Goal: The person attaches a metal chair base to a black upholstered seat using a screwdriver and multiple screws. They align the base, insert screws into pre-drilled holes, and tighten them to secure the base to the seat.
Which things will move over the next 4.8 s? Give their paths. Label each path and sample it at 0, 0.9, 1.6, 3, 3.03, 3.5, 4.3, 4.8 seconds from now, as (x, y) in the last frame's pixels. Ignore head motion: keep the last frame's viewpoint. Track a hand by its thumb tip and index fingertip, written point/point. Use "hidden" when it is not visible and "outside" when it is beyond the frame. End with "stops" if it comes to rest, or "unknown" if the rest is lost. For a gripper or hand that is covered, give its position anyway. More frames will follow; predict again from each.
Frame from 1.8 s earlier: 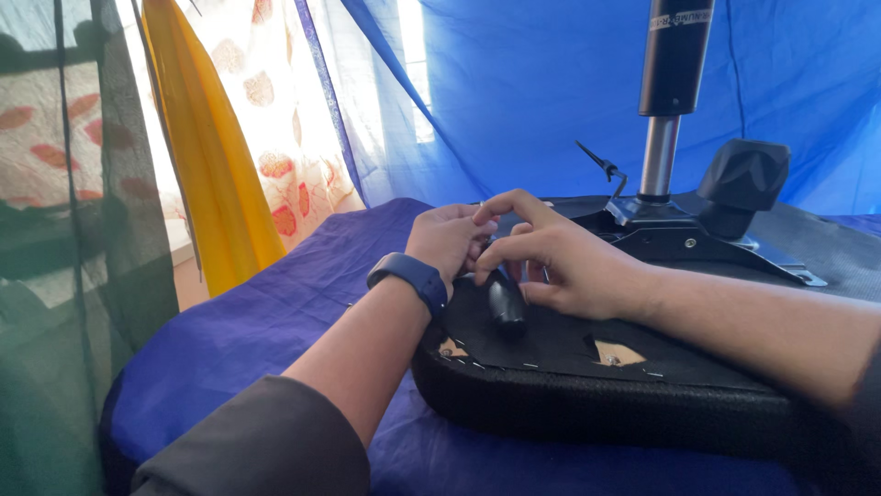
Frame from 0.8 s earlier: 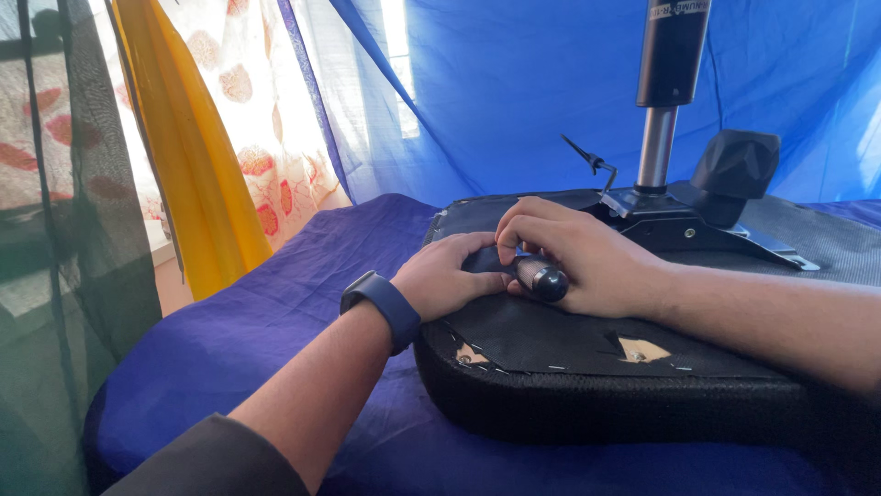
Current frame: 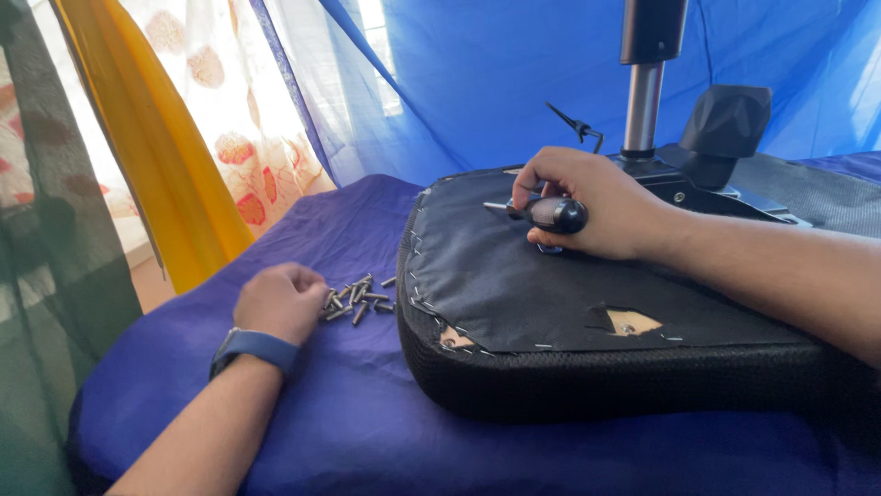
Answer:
black-handled screwdriver: (542, 214) (543, 225) (545, 227) (553, 219) (554, 210) (612, 109) (590, 97) (599, 110)
metal screw: hidden hidden hidden (341, 316) (344, 317) (346, 323) (565, 251) (559, 250)
left hand: (323, 283)/(319, 283) (344, 299)/(335, 299) (341, 304)/(327, 300) (331, 320)/(341, 287) (332, 324)/(343, 289) (334, 329)/(337, 308) (564, 236)/(566, 218) (559, 250)/(561, 230)
right hand: (531, 245)/(524, 206) (534, 253)/(523, 219) (536, 252)/(523, 220) (540, 242)/(532, 209) (541, 235)/(536, 202) (594, 112)/(667, 27) (581, 76)/(624, 6) (595, 84)/(628, 29)

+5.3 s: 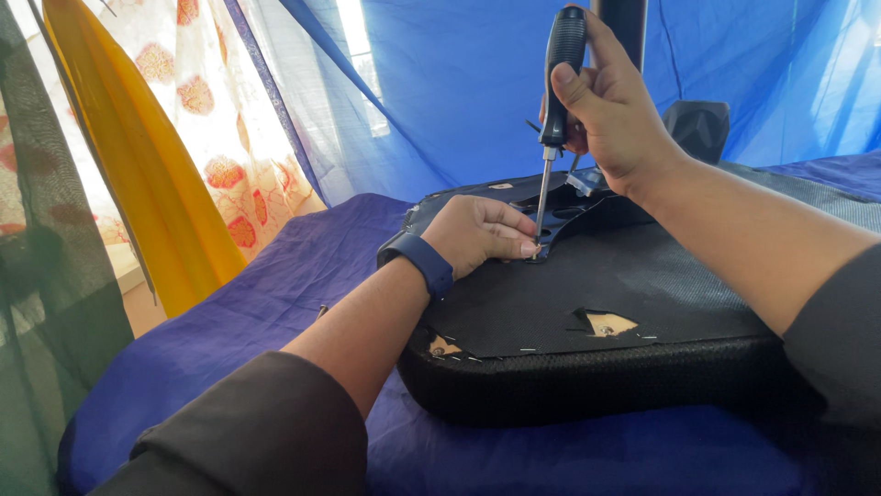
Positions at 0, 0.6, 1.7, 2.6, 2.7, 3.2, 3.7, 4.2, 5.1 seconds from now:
black-handled screwdriver: (556, 117) (548, 123) (527, 124) (523, 123) (524, 125) (526, 122) (525, 129) (530, 127) (520, 127)
left hand: (529, 247)/(530, 231) (538, 237)/(539, 229) (539, 205)/(541, 202) (542, 212)/(544, 216) (542, 213)/(546, 215) (544, 221)/(537, 220) (548, 227)/(531, 230) (544, 229)/(536, 228) (540, 221)/(544, 230)
right hand: (556, 69)/(563, 10) (536, 88)/(555, 12) (504, 129)/(513, 109) (532, 110)/(508, 117) (533, 106)/(504, 116) (536, 109)/(512, 120) (531, 115)/(516, 121) (545, 118)/(514, 115) (522, 118)/(501, 120)

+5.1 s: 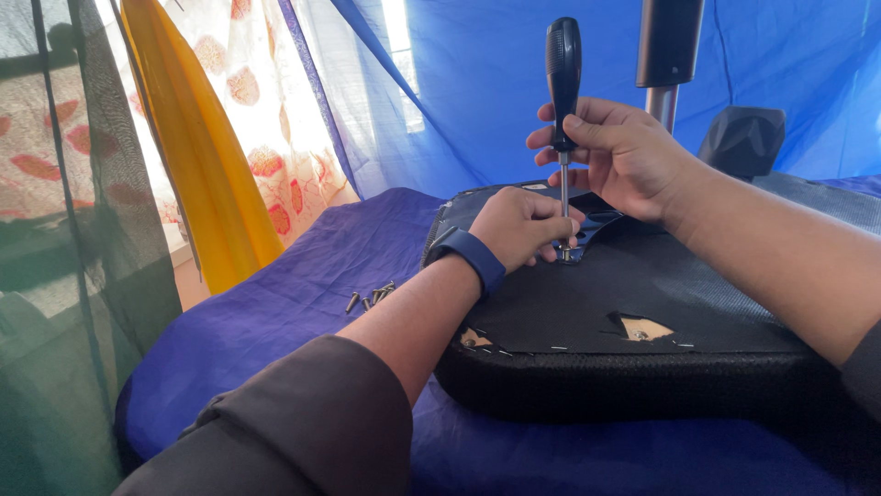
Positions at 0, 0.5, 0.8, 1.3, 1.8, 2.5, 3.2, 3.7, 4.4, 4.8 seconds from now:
black-handled screwdriver: (563, 125) (582, 124) (571, 125) (566, 124) (564, 124) (567, 125) (574, 123) (571, 125) (573, 125) (563, 128)
left hand: (577, 222)/(580, 231) (577, 223)/(582, 233) (572, 221)/(581, 229) (575, 219)/(569, 230) (574, 215)/(563, 219) (580, 224)/(575, 224) (584, 222)/(570, 222) (581, 219)/(574, 214) (576, 219)/(578, 213) (571, 214)/(578, 207)
right hand: (567, 117)/(544, 118) (584, 118)/(541, 118) (581, 121)/(545, 118) (576, 121)/(552, 121) (567, 132)/(555, 128) (574, 124)/(546, 131) (584, 112)/(568, 126) (577, 128)/(564, 115) (580, 123)/(573, 131) (575, 129)/(555, 131)

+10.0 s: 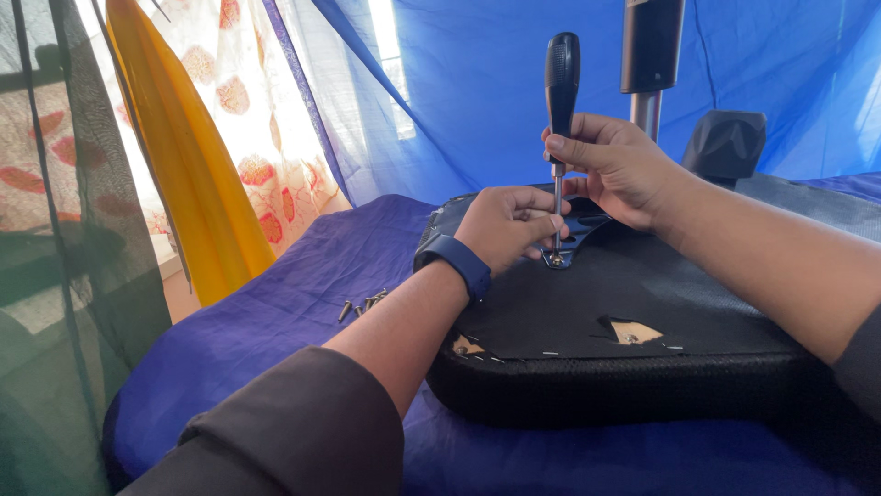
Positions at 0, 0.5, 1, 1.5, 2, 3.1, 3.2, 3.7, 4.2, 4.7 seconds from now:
black-handled screwdriver: (559, 134) (542, 140) (550, 140) (550, 140) (557, 142) (543, 144) (544, 142) (542, 140) (542, 143) (552, 141)
left hand: (559, 221)/(565, 210) (559, 233)/(567, 217) (559, 236)/(547, 223) (563, 237)/(553, 229) (567, 238)/(555, 240) (562, 234)/(557, 242) (561, 236)/(556, 237) (558, 231)/(560, 232) (559, 227)/(553, 233) (562, 232)/(549, 228)
right hand: (553, 141)/(548, 143) (554, 136)/(522, 141) (542, 158)/(541, 144) (557, 135)/(540, 141) (558, 132)/(532, 145) (551, 140)/(537, 148) (551, 142)/(539, 149) (551, 137)/(530, 143) (550, 142)/(533, 146) (551, 143)/(541, 155)

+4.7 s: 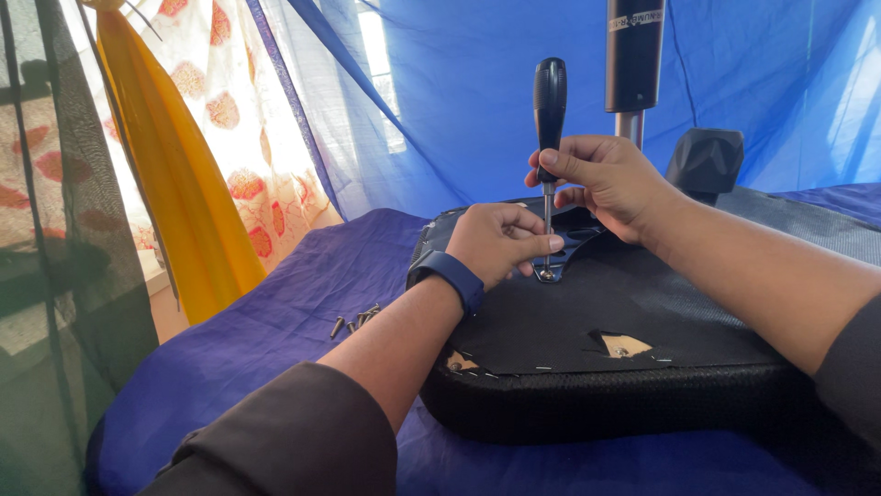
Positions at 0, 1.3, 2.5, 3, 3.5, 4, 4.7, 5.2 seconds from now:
black-handled screwdriver: (549, 153) (545, 155) (542, 157) (542, 154) (537, 153) (542, 153) (559, 156) (572, 144)
left hand: (559, 242)/(546, 238) (551, 241)/(555, 231) (551, 238)/(552, 237) (548, 237)/(555, 235) (545, 235)/(555, 237) (542, 235)/(558, 233) (542, 236)/(554, 231) (433, 225)/(433, 222)
right hand: (549, 155)/(539, 167) (550, 151)/(533, 151) (544, 159)/(531, 156) (527, 169)/(539, 161) (543, 146)/(522, 137) (531, 160)/(533, 140) (548, 154)/(564, 140) (555, 136)/(575, 128)

